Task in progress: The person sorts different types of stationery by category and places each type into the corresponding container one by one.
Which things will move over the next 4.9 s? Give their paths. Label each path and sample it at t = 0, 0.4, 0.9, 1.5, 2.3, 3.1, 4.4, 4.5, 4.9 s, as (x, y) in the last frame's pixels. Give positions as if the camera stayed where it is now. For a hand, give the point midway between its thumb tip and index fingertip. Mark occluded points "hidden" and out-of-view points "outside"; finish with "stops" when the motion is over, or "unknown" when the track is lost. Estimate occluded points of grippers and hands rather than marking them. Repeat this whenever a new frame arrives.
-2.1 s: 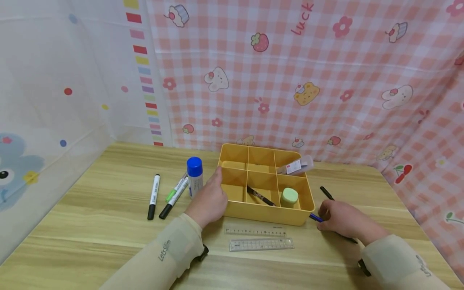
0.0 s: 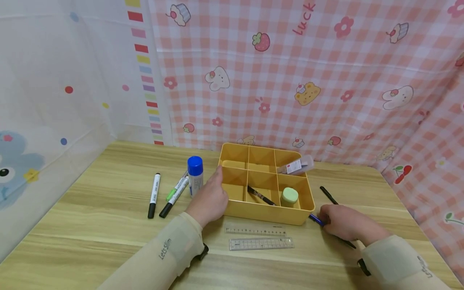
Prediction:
blue pen: (332, 231) (333, 231) (333, 231) (333, 231) (333, 231) (333, 212) (312, 189) (305, 188) (281, 183)
right hand: (317, 221) (318, 221) (318, 220) (318, 220) (318, 219) (323, 205) (303, 187) (296, 186) (273, 183)

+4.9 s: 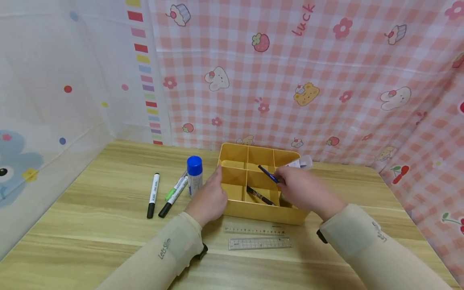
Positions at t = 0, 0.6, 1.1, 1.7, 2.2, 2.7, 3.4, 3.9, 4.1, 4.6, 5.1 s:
blue pen: (280, 183) (276, 187) (273, 189) (272, 190) (271, 190) (268, 191) (265, 195) stops
right hand: (272, 183) (267, 186) (265, 188) (264, 189) (263, 188) (262, 189) (263, 192) (262, 192) (262, 193) (261, 192) (271, 175)

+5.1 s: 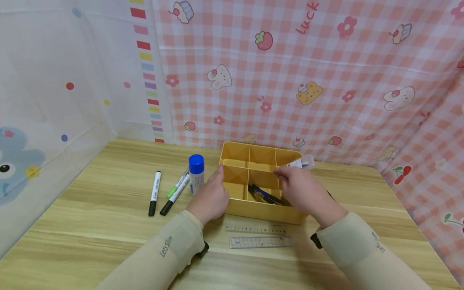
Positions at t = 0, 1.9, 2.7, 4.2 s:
black pen: (331, 197) hidden (336, 195) (267, 183)

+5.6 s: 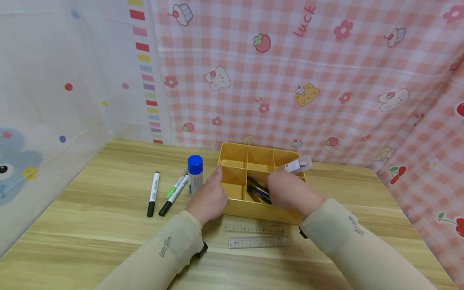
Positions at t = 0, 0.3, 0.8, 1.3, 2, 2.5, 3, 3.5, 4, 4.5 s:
right hand: (268, 191) (266, 190) (258, 193) (264, 190) (292, 186) (298, 186) (302, 189) stops

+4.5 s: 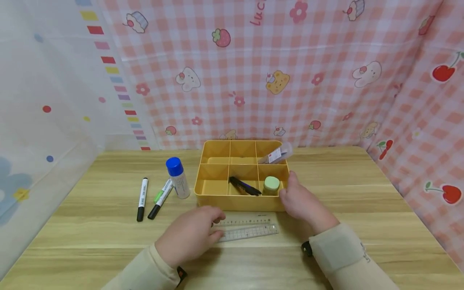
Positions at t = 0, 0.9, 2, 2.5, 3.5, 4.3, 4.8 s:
left hand: (223, 222) (215, 224) (217, 230) (219, 233) (223, 239) (226, 236) (226, 235)

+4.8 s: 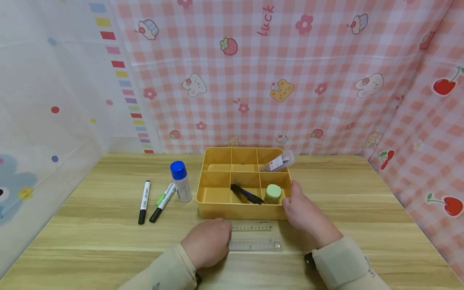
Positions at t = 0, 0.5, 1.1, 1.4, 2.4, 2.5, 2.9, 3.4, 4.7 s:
wide clear plastic ruler: (251, 245) (252, 245) (254, 219) (251, 201) (248, 185) (248, 185) (247, 185) (244, 185) (237, 190)
left hand: (227, 240) (230, 241) (233, 223) (231, 210) (231, 196) (232, 196) (232, 196) (230, 195) (226, 195)

